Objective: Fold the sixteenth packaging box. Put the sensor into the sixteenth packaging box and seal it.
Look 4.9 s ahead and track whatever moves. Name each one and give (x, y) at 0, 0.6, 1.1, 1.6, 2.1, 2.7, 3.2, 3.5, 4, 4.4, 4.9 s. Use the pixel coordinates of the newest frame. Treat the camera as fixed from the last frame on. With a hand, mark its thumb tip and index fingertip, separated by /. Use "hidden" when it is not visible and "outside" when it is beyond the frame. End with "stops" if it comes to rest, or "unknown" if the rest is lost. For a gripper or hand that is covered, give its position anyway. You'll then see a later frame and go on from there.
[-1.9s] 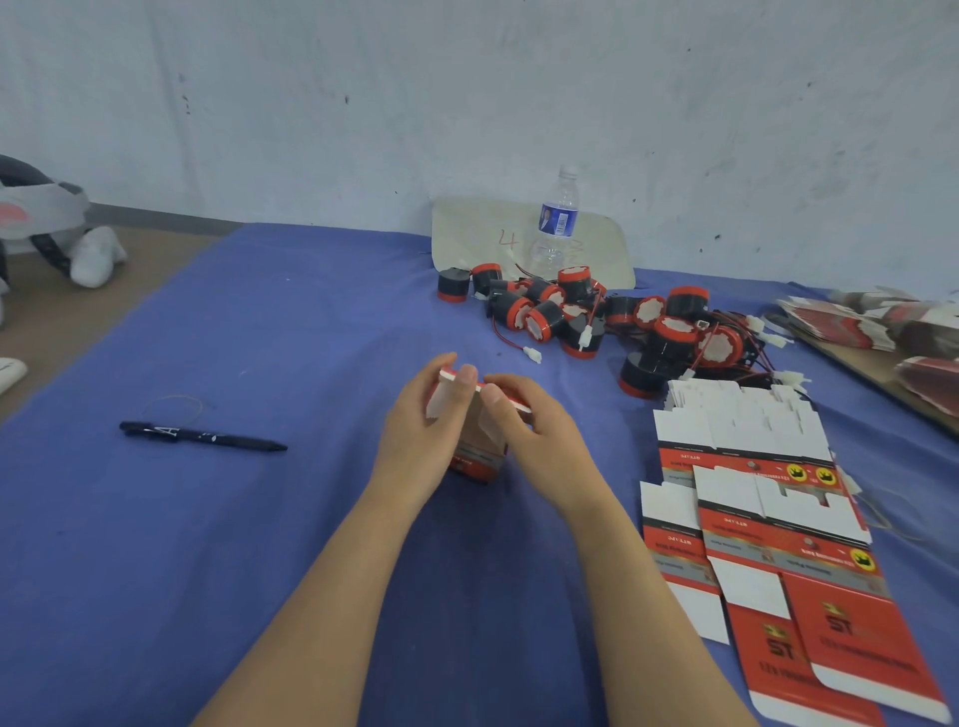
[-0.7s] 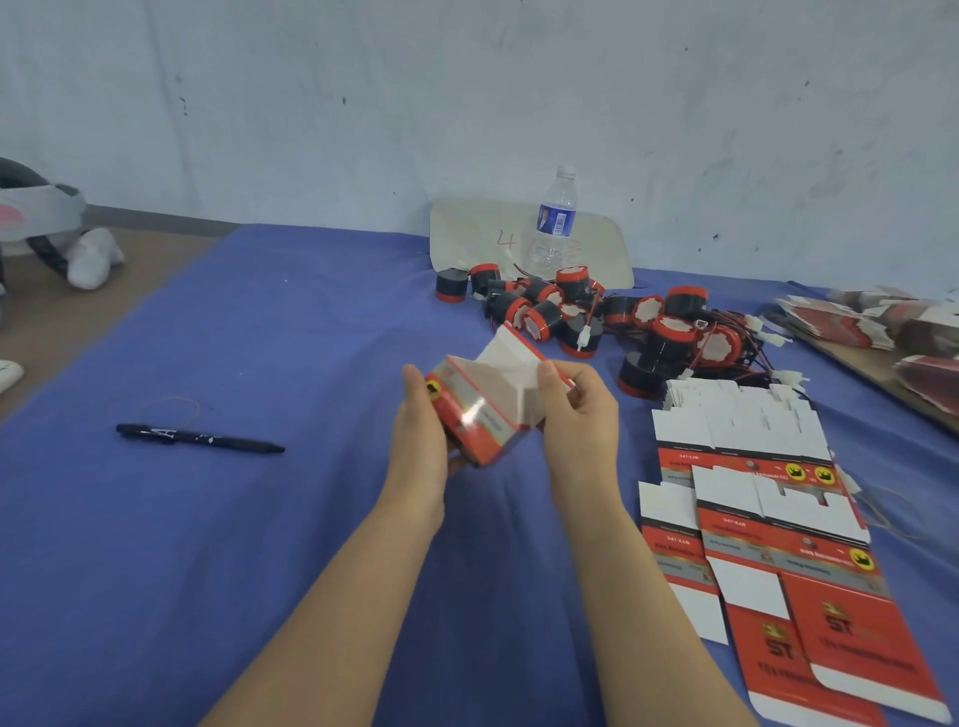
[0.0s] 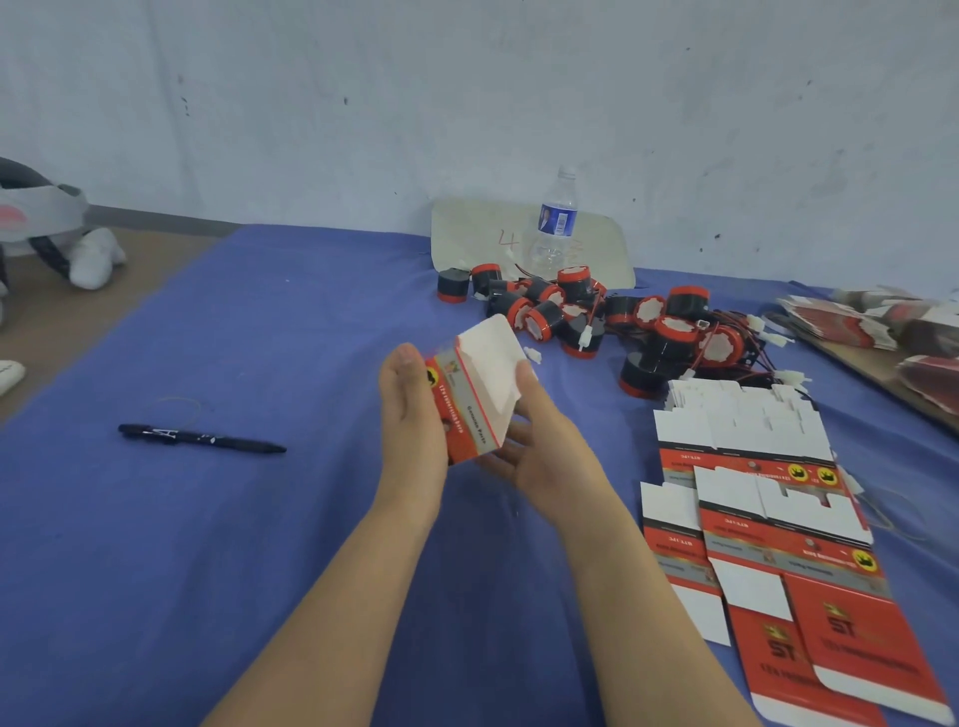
red packaging box: (469, 396) (504, 406) (508, 404) (432, 282) (449, 247) (457, 263) (446, 302) (412, 295) (343, 352) (416, 371) (401, 394)
black and red wired sensor: hidden hidden hidden hidden hidden (469, 253) (465, 276) (457, 312) (464, 423) stops
black and red wired sensor: hidden hidden hidden hidden hidden (496, 293) (509, 325) (513, 360) (564, 464) stops
black and red wired sensor: (453, 285) (453, 285) (453, 285) (453, 285) (453, 285) (453, 285) (421, 331) (398, 351) (409, 451) (460, 407) (486, 362)
left hand: (401, 345)/(417, 332) (446, 365)/(476, 394) (446, 402)/(475, 376) (423, 292)/(419, 282) (431, 259)/(437, 250) (432, 263)/(444, 266) (420, 295)/(431, 304) (384, 297)/(402, 299) (316, 371)/(336, 361) (395, 382)/(432, 383) (347, 393)/(331, 373)
right hand: (512, 365)/(484, 391) (567, 372)/(537, 398) (538, 394)/(534, 390) (549, 299)/(544, 295) (487, 262)/(501, 253) (454, 281)/(461, 302) (441, 329)/(481, 352) (427, 363)/(491, 373) (488, 383)/(510, 423) (536, 337)/(503, 354) (626, 346)/(623, 356)

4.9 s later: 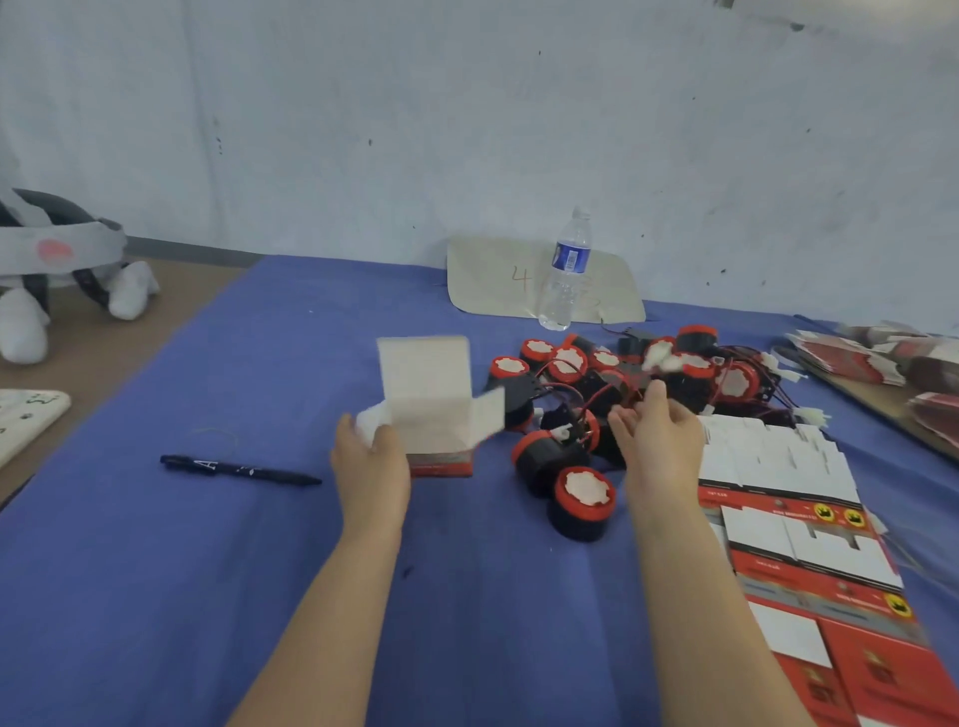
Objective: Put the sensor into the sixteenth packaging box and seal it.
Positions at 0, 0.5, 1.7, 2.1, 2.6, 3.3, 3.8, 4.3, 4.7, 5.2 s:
red packaging box: (432, 427) (445, 450) (482, 454) (493, 455) (485, 455) (480, 453) (466, 442) (479, 456) stops
black and red wired sensor: (545, 459) (563, 426) (481, 441) (492, 451) (501, 450) (496, 451) (470, 456) (473, 459) (474, 462) (474, 467)
left hand: (381, 427)/(364, 406) (393, 423)/(319, 411) (462, 451)/(421, 399) (502, 478)/(409, 394) (516, 488)/(503, 448) (515, 490)/(500, 450) (480, 446)/(480, 435) (478, 442)/(451, 449) (490, 444)/(461, 446) (489, 449)/(455, 450)
right hand: (651, 385)/(646, 393) (538, 470)/(536, 428) (475, 433)/(489, 406) (488, 450)/(497, 405) (513, 409)/(511, 421) (484, 421)/(498, 403) (480, 421)/(481, 445) (560, 438)/(549, 447) (504, 421)/(486, 423) (543, 419)/(529, 401)

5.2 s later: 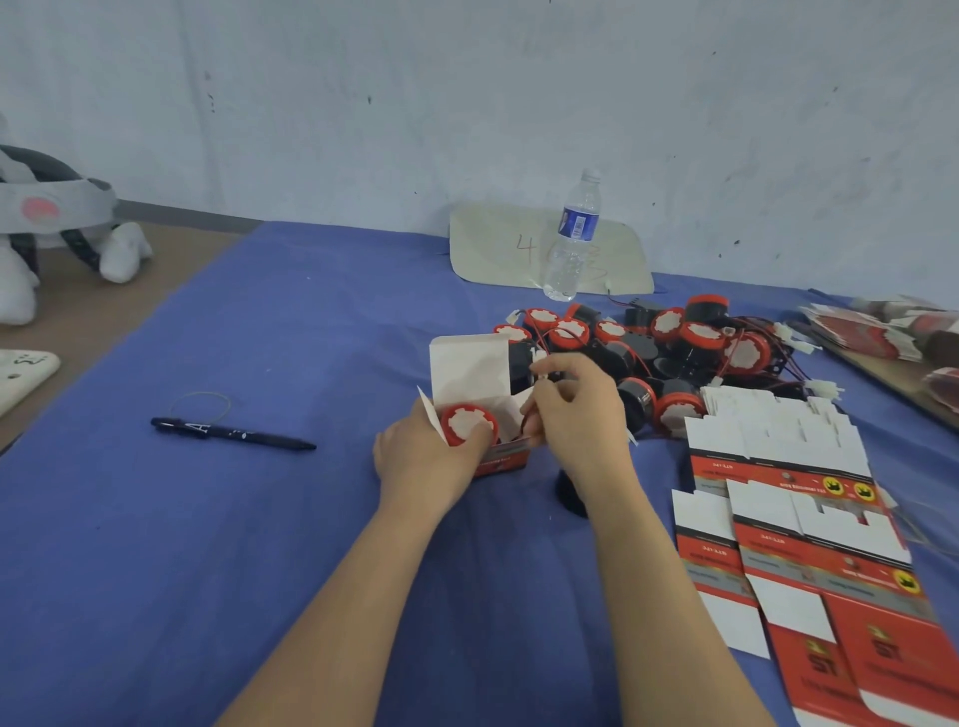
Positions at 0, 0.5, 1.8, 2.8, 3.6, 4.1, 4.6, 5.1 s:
left hand: (488, 416)/(453, 417) (483, 416)/(451, 415) (482, 414)/(451, 415) (486, 417)/(451, 414) (490, 411)/(453, 420) (488, 414)/(454, 420) (469, 409)/(424, 384) (459, 415)/(447, 371)
right hand: (544, 386)/(530, 367) (520, 378)/(517, 371) (504, 391)/(485, 382) (521, 403)/(513, 400) (487, 381)/(490, 384) (482, 386)/(501, 422) (544, 371)/(539, 353) (514, 407)/(525, 352)

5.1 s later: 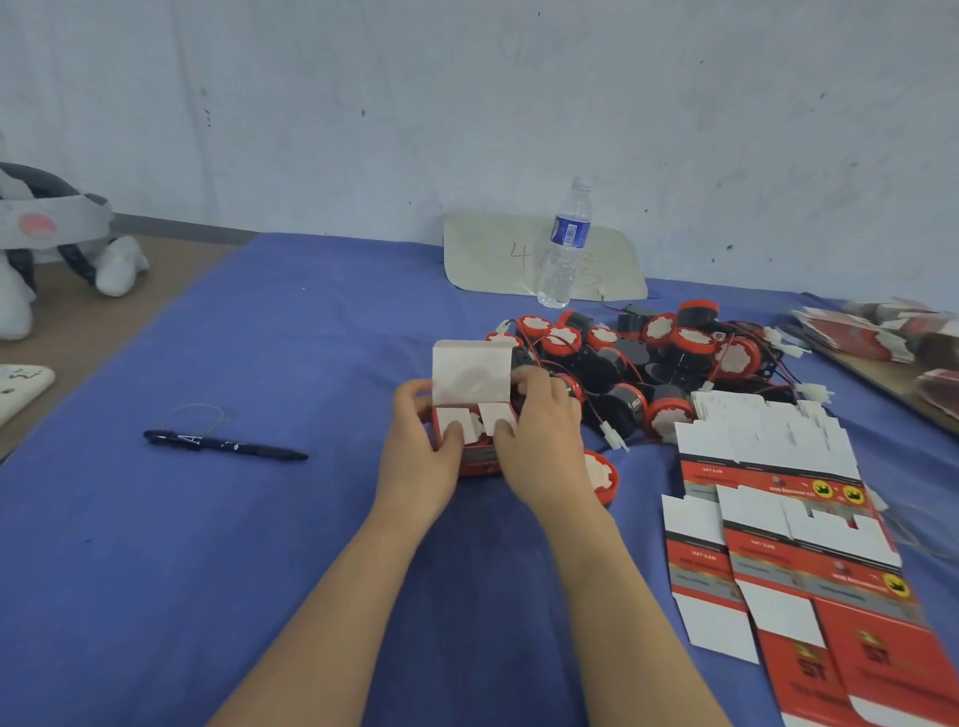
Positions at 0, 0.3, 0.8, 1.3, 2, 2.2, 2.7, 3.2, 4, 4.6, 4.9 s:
red packaging box: (474, 429) (471, 428) (475, 444) (475, 448) (473, 446) (475, 446) (470, 446) (467, 446) (458, 451) (458, 448) (456, 434)
left hand: (450, 423)/(437, 379) (444, 422)/(443, 385) (470, 433)/(474, 408) (436, 427)/(478, 406) (456, 431)/(472, 400) (446, 427)/(474, 397) (445, 435)/(467, 402) (447, 424)/(438, 388) (403, 416)/(432, 385) (422, 406)/(412, 388) (416, 433)/(425, 394)
right hand: (504, 415)/(514, 359) (494, 418)/(494, 347) (480, 433)/(475, 399) (492, 412)/(473, 400) (484, 424)/(489, 394) (482, 424)/(489, 394) (479, 415)/(483, 401) (475, 417)/(485, 395) (445, 418)/(462, 403) (444, 419)/(441, 396) (450, 419)/(463, 399)

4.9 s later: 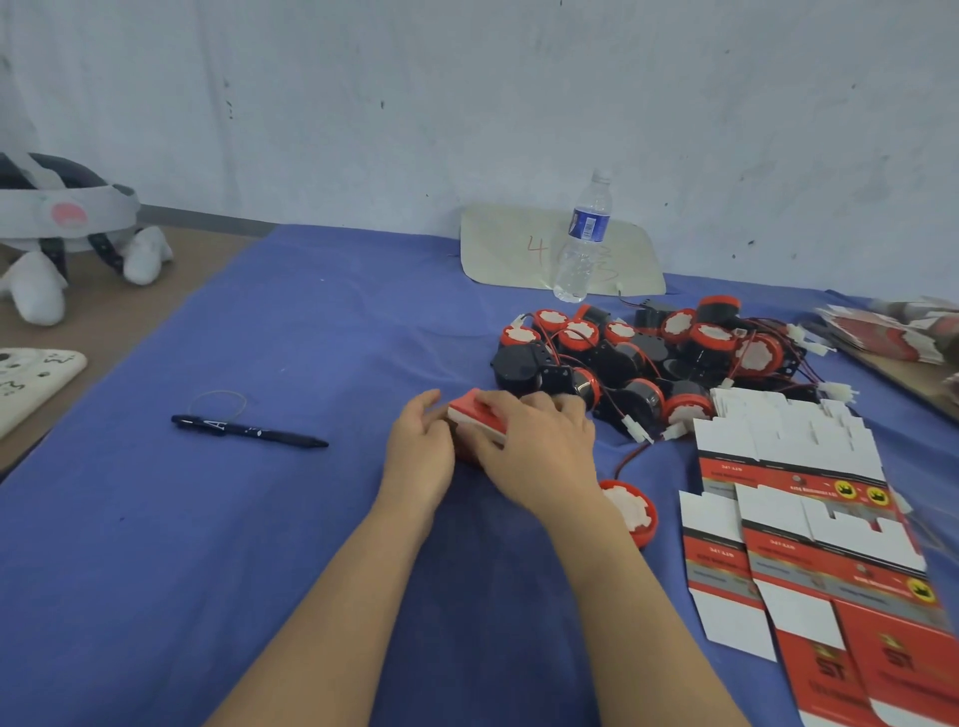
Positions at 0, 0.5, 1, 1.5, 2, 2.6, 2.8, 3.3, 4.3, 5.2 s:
red packaging box: (474, 426) (475, 405) (479, 414) (488, 422) (487, 426) (491, 428) (494, 430) (496, 435) (464, 421) (455, 417)
left hand: (434, 424)/(443, 385) (479, 371)/(481, 366) (445, 357)/(470, 363) (519, 391)/(502, 379) (509, 400)/(489, 382) (487, 393)/(448, 360) (488, 395)/(455, 366) (524, 406)/(465, 355) (447, 380)/(455, 376) (418, 372)/(442, 377)
right hand: (468, 411)/(480, 391) (492, 367)/(489, 332) (497, 361)/(477, 359) (502, 371)/(501, 376) (501, 379)/(512, 390) (505, 373)/(497, 381) (508, 375)/(499, 386) (496, 377)/(498, 389) (465, 384)/(461, 364) (451, 396)/(428, 377)

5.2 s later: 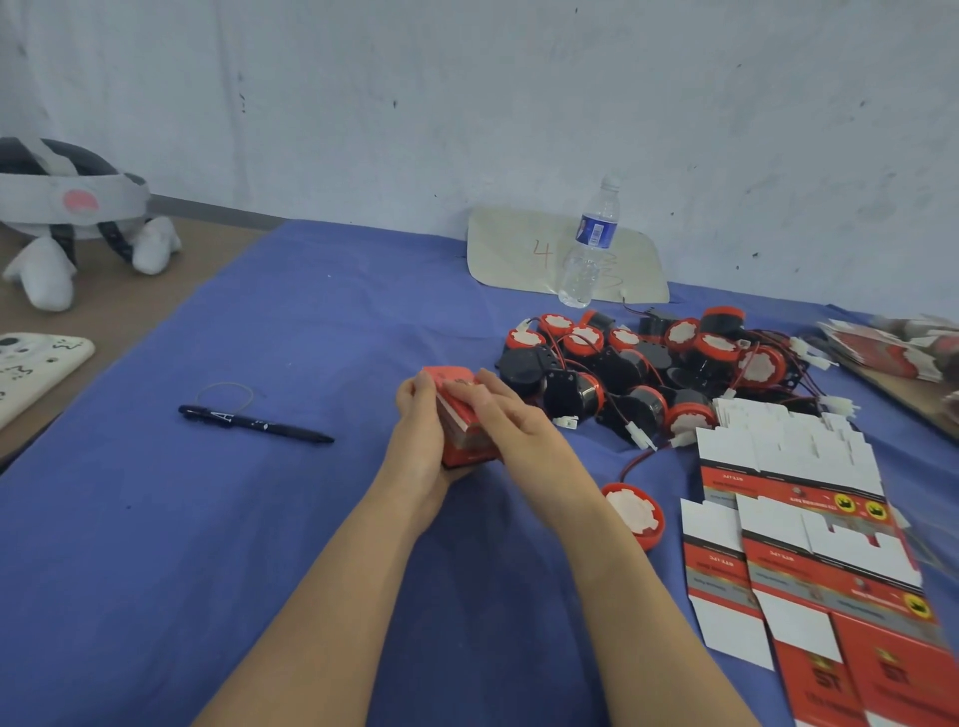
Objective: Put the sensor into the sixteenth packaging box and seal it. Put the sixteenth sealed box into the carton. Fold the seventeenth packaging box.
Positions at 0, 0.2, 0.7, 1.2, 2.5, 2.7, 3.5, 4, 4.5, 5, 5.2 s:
red packaging box: (462, 417) (469, 411) (609, 319) hidden hidden hidden hidden hidden hidden hidden hidden
red packaging box: (845, 603) (845, 603) (845, 603) (845, 603) (769, 385) (637, 348) (512, 387) (492, 381) (494, 400) (508, 402) (519, 400)
left hand: (426, 372)/(449, 377) (436, 366)/(452, 366) (590, 241)/(598, 244) unknown
right hand: (459, 396)/(438, 377) (457, 415)/(460, 363) (636, 303)/(628, 263) unknown

